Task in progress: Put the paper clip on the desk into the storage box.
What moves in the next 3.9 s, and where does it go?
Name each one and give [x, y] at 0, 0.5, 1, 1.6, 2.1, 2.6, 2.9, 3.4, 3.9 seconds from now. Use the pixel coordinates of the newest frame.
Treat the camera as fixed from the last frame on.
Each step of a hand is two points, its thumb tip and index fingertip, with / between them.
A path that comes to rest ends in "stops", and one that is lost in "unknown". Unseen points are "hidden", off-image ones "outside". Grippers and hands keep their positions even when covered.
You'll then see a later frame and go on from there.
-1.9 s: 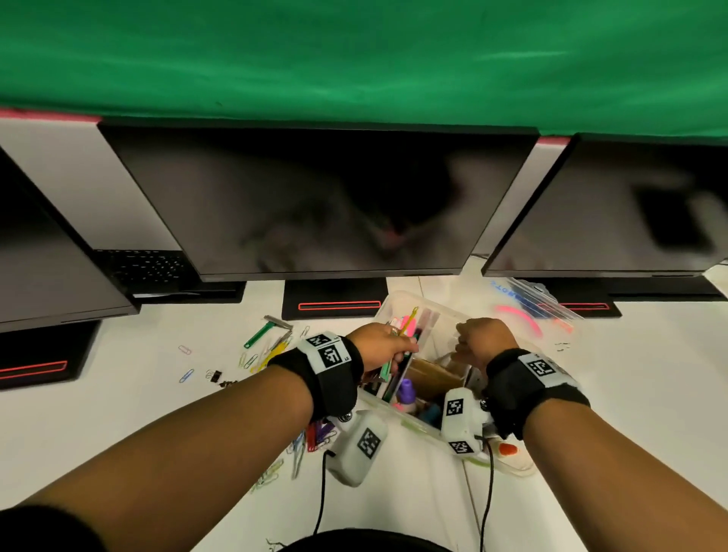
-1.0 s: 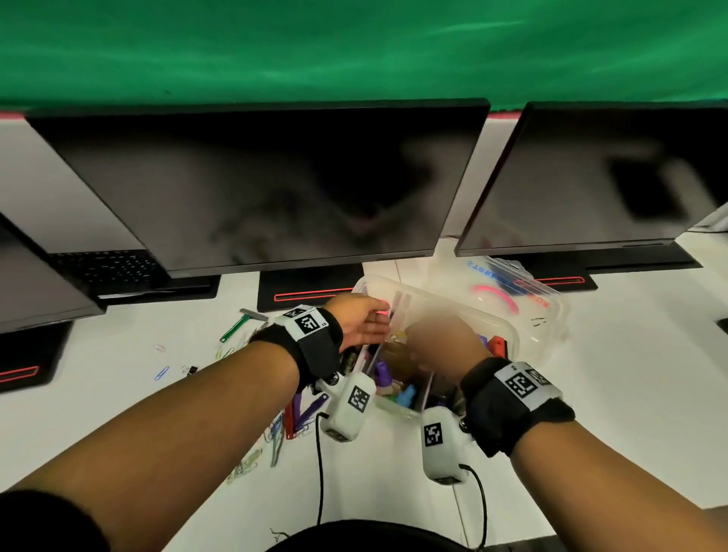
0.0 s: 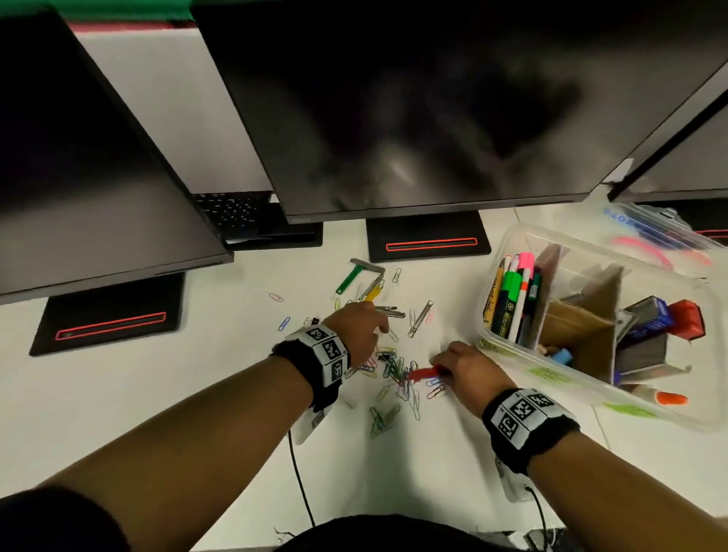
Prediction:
bunch of red and purple fastener strips: [425, 373] [433, 364] [444, 345] [443, 405] [436, 382] [593, 272] [613, 280] hidden hidden
thin silver fastener prongs: [421, 318] [421, 318] [421, 318] [429, 311] [429, 314] [520, 260] [601, 279] hidden hidden
left hand: [375, 331]/[388, 326] [398, 307]/[403, 289] [404, 303]/[402, 300] [428, 315]/[422, 297] [420, 312]/[418, 309] [502, 258]/[516, 267] [583, 277]/[605, 275] [606, 262]/[591, 266] [521, 341]/[517, 330]
right hand: [440, 374]/[429, 365] [449, 372]/[450, 371] [457, 358]/[449, 366] [449, 411]/[440, 392] [439, 387]/[443, 385] [584, 296]/[585, 309] [625, 305]/[620, 307] [632, 308]/[611, 305] [565, 366]/[544, 358]

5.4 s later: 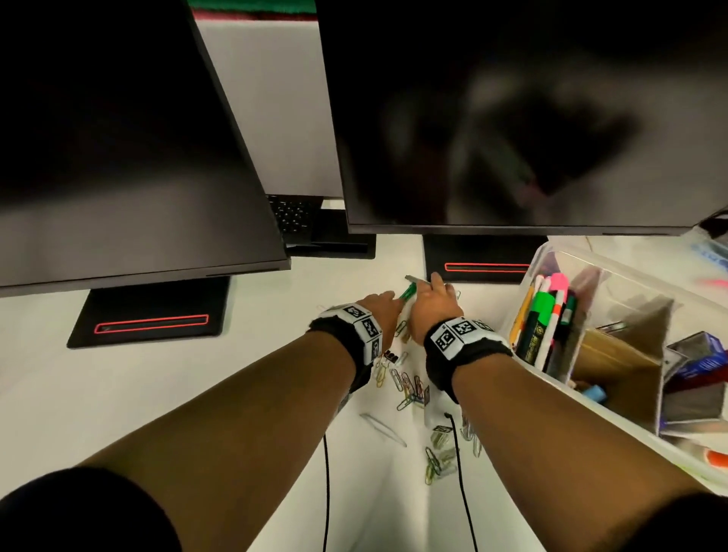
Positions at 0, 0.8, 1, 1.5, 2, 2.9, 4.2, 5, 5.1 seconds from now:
green paper fastener strip: [408, 291] [391, 367] [387, 371] [396, 380] [386, 363] [388, 368] [385, 412] [387, 419] [383, 419]
silver metal fastener strip: [416, 280] [404, 355] [403, 353] [430, 361] [450, 359] [446, 376] [465, 381] [472, 383] [449, 406]
bunch of coloured paper clips and binder clips: [407, 385] [400, 391] [402, 392] [425, 413] stops
left hand: [385, 337]/[402, 301] [374, 371]/[377, 370] [376, 366]/[378, 358] [376, 376]/[378, 370] [369, 364]/[378, 347] [380, 372]/[380, 364] [371, 418]/[388, 402] [382, 417]/[388, 409] [376, 411]/[388, 407]
right hand: [416, 322]/[421, 281] [425, 361]/[414, 344] [410, 359]/[407, 345] [433, 369]/[437, 365] [445, 372]/[434, 353] [438, 382]/[441, 374] [455, 367]/[456, 374] [457, 402]/[469, 403] [449, 420]/[457, 425]

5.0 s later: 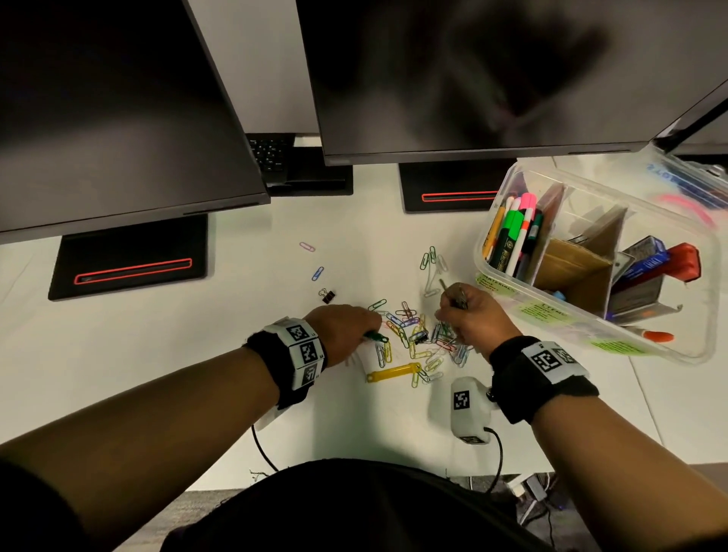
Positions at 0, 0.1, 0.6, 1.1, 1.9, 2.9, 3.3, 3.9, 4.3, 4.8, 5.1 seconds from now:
green paper fastener strip: [375, 336] [371, 336] [351, 353] [353, 362] [402, 240] hidden hidden hidden hidden hidden hidden
yellow paper fastener strip: [394, 371] [394, 371] [394, 371] [394, 371] [504, 269] outside hidden hidden hidden hidden hidden
silver metal fastener strip: [450, 296] [431, 318] [426, 326] [387, 357] [482, 267] [628, 224] hidden hidden hidden hidden hidden
left hand: [371, 335]/[376, 329] [365, 330]/[376, 327] [345, 341]/[366, 338] [341, 345]/[357, 342] [419, 248]/[420, 252] [570, 194]/[547, 206] [575, 195]/[557, 197] [423, 221]/[423, 222] [432, 266]/[424, 269] [444, 228]/[448, 227] [512, 241]/[521, 240]
right hand: [438, 315]/[448, 312] [431, 331]/[438, 333] [428, 334]/[427, 332] [401, 365]/[391, 354] [459, 275]/[463, 281] [628, 220]/[627, 219] [609, 208]/[596, 206] [535, 305]/[523, 272] [528, 301]/[507, 278] [542, 254]/[525, 245] [542, 229]/[540, 225]

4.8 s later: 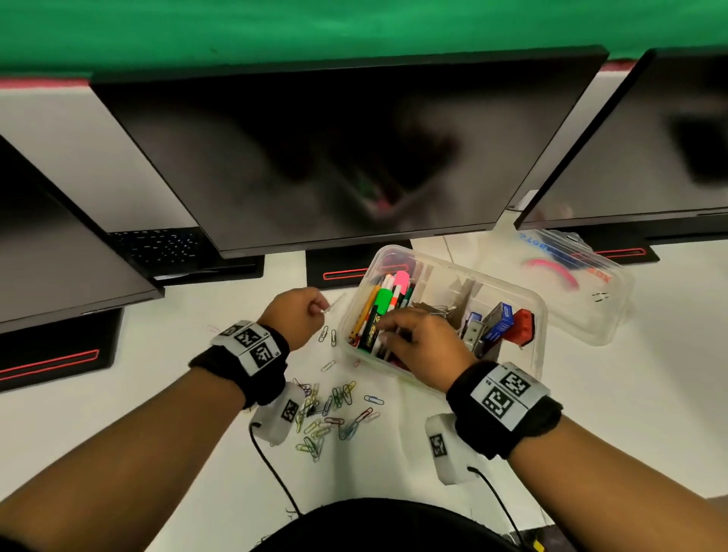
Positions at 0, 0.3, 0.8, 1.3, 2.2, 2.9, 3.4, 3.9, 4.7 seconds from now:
bunch of coloured paper clips and binder clips: [330, 412] [330, 412] [330, 412] [330, 412] [330, 412] [330, 412] [308, 420] [314, 417] [303, 386]
left hand: [315, 311]/[323, 308] [356, 323]/[368, 320] [352, 343]/[359, 337] [307, 351]/[320, 331] [234, 381]/[253, 367] [212, 359]/[217, 336] [274, 400]/[284, 374] [295, 449]/[292, 388] [266, 375]/[276, 374]
right hand: [380, 333]/[371, 325] [376, 312]/[369, 310] [455, 290]/[458, 286] [347, 362]/[340, 351] [296, 387]/[298, 353] [301, 359]/[308, 324] [294, 417]/[294, 386] [304, 448]/[301, 390] [318, 387]/[318, 379]

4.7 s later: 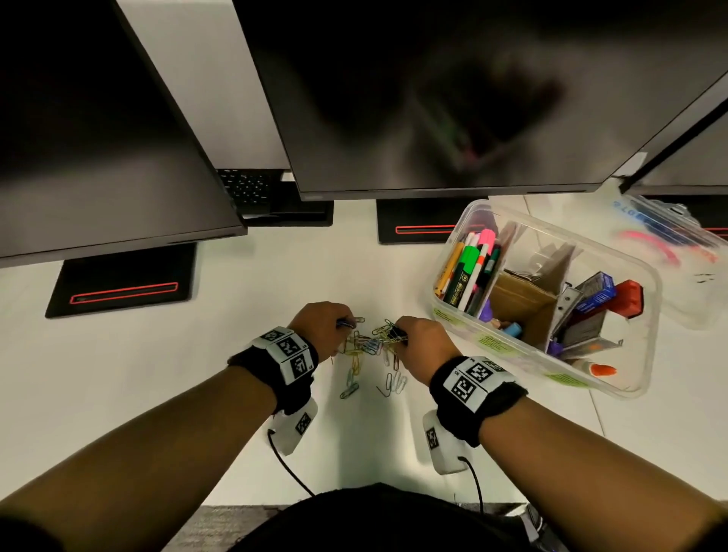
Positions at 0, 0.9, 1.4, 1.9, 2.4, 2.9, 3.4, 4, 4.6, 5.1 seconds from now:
bunch of coloured paper clips and binder clips: [373, 338] [551, 236] [529, 276] hidden hidden hidden hidden hidden hidden hidden
bunch of coloured paper clips: hidden [378, 361] [378, 361] [378, 361] [378, 361] [363, 344] [349, 323] [352, 348] [368, 349] [370, 329]
left hand: [346, 322]/[352, 322] [507, 232]/[511, 234] [515, 248]/[524, 228] [402, 273]/[411, 264] [319, 371]/[307, 324] [359, 378]/[350, 326] [344, 335]/[331, 294] [352, 368]/[339, 322] [369, 351]/[367, 338] [357, 326]/[363, 324]
right hand: [397, 339]/[394, 332] [544, 252]/[549, 251] [546, 255]/[542, 249] [443, 273]/[432, 270] [402, 398]/[410, 356] [373, 366]/[378, 340] [365, 328]/[360, 291] [372, 344]/[364, 310] [372, 352]/[372, 341] [381, 323]/[375, 322]

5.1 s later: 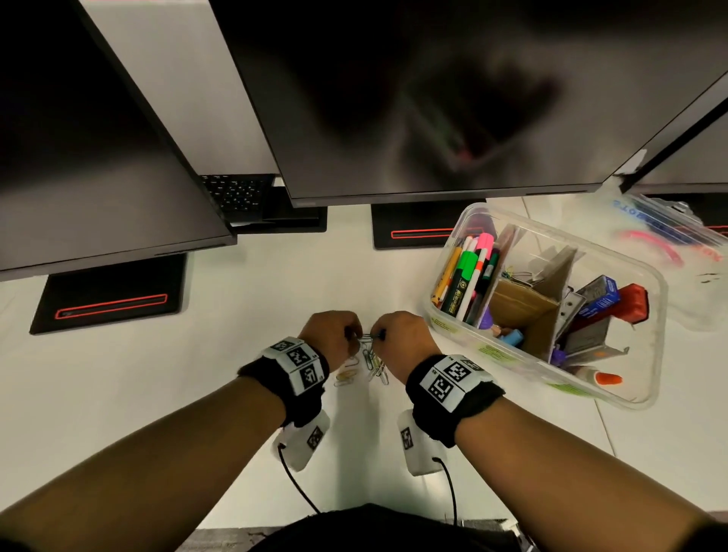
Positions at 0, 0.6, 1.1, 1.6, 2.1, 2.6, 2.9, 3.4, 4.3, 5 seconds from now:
bunch of coloured paper clips: [366, 339] [462, 238] [543, 255] [529, 265] [516, 275] stops
small bunch of green and yellow paper clips: [366, 366] [366, 366] [366, 366] [366, 366] [366, 366] [367, 357] [366, 352] [363, 355] [367, 355] [385, 362]
left hand: [353, 337]/[359, 334] [450, 247]/[459, 245] [548, 256]/[550, 242] [500, 256]/[511, 245] [343, 343]/[344, 316] [342, 381]/[331, 340] [357, 366]/[357, 339] [355, 357]/[364, 329] [356, 353]/[360, 346] [346, 353]/[349, 345]
right hand: [377, 333]/[372, 331] [476, 244]/[466, 239] [554, 259]/[556, 255] [538, 258]/[529, 254] [394, 345]/[383, 333] [375, 367]/[379, 345] [369, 361]/[365, 347] [362, 370]/[363, 352] [372, 351]/[371, 351] [391, 357]/[387, 357]

